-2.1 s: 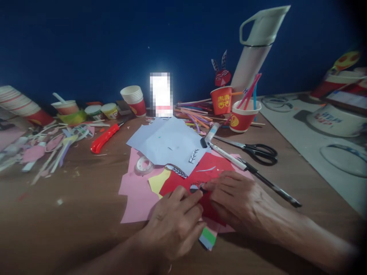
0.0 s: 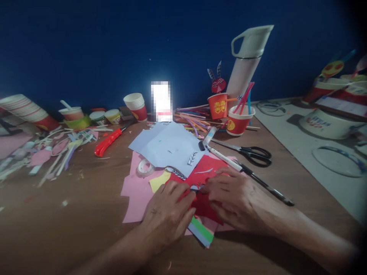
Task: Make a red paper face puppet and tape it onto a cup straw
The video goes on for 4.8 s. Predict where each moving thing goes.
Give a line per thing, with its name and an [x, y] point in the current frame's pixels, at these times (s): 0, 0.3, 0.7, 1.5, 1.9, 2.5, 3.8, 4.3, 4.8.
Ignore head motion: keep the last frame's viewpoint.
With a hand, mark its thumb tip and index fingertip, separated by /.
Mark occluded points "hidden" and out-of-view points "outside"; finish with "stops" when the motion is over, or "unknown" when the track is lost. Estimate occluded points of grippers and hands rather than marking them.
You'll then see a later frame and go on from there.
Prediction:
red paper face with eyes: [198, 192] [199, 192] [199, 193] [199, 193] [199, 193] [199, 192] [208, 167] [204, 174] [203, 173]
left hand: [192, 207]/[197, 195] [196, 212]/[198, 199] [181, 196]/[189, 189] [164, 171]/[152, 190] [184, 153]/[176, 173] [182, 157]/[179, 172] [198, 170]/[193, 177] [206, 176]/[203, 178] [204, 176]/[202, 178]
right hand: [214, 200]/[215, 206] [216, 191]/[213, 194] [236, 162]/[231, 166] [203, 211]/[199, 177] [203, 211]/[197, 178] [204, 206]/[196, 178] [218, 168]/[218, 181] [212, 171]/[215, 184] [210, 176]/[215, 187]

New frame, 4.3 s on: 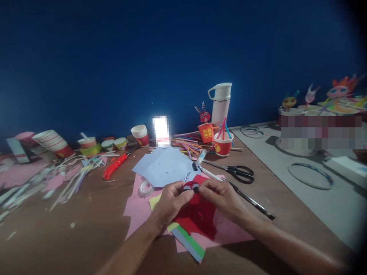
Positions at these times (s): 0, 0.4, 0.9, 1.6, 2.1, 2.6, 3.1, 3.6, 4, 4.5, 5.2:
red paper face with eyes: [192, 189] [192, 189] [192, 190] [197, 197] stops
white paper sheet: [168, 167] [168, 167] [168, 167] [168, 167] [168, 167] [168, 167] [168, 167] [168, 167] [169, 167] [169, 166] [141, 139]
left hand: [194, 191]/[193, 193] [194, 191]/[193, 193] [194, 191]/[194, 194] [177, 176]/[180, 184] [177, 176]/[180, 186] [168, 172]/[163, 188] [159, 166]/[157, 173] [145, 163]/[146, 166] [150, 170]/[149, 171] [149, 168]/[147, 171] [118, 156]/[115, 158]
right hand: [199, 187]/[203, 198] [198, 191]/[203, 201] [200, 187]/[204, 199] [203, 191]/[206, 197] [212, 179]/[211, 183] [214, 173]/[226, 188] [201, 197]/[212, 209] [198, 206]/[206, 215] [198, 205]/[206, 214] stops

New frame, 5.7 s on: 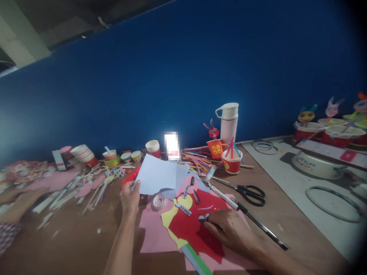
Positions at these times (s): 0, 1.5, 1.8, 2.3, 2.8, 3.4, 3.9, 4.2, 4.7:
white paper sheet with ragged cut edge: [179, 177] [179, 177] [179, 177] [169, 175] [171, 172] [175, 157] [165, 161] [160, 156] [166, 211]
right hand: [207, 221]/[217, 231] [206, 223]/[216, 235] [206, 223]/[215, 236] [211, 213]/[219, 224] [209, 218]/[217, 228] [208, 220]/[219, 230] [208, 221]/[219, 234] [210, 217]/[219, 231] [214, 198]/[198, 220]

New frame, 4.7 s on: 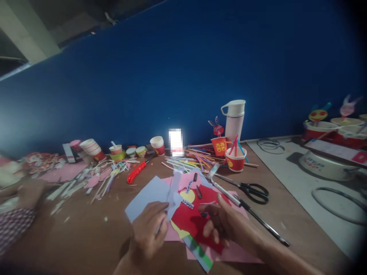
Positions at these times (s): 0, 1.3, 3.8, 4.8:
white paper sheet with ragged cut edge: [173, 195] [179, 202] [172, 176] [170, 176]
right hand: [217, 193]/[200, 213] [199, 206]/[205, 222] unknown

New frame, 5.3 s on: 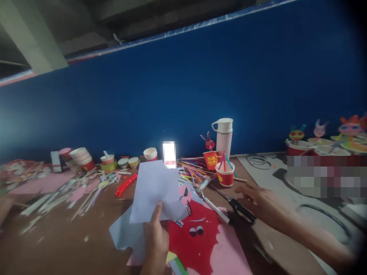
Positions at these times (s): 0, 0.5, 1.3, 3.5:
white paper sheet with ragged cut edge: [156, 192] [150, 193] [149, 196] hidden
black-handled scissors: [236, 205] [237, 206] [209, 219] [192, 202]
left hand: [160, 203]/[152, 196] [157, 203]/[152, 198] [157, 207]/[154, 204] unknown
right hand: [244, 199]/[237, 194] [250, 212]/[243, 208] [214, 236]/[206, 229] [188, 211]/[187, 213]

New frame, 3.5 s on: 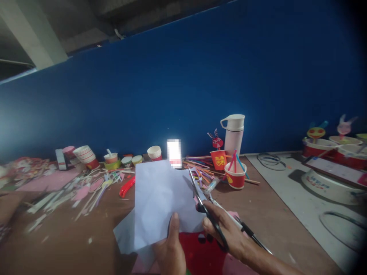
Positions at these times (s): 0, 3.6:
black-handled scissors: [203, 208] outside
right hand: [199, 219]/[197, 219] outside

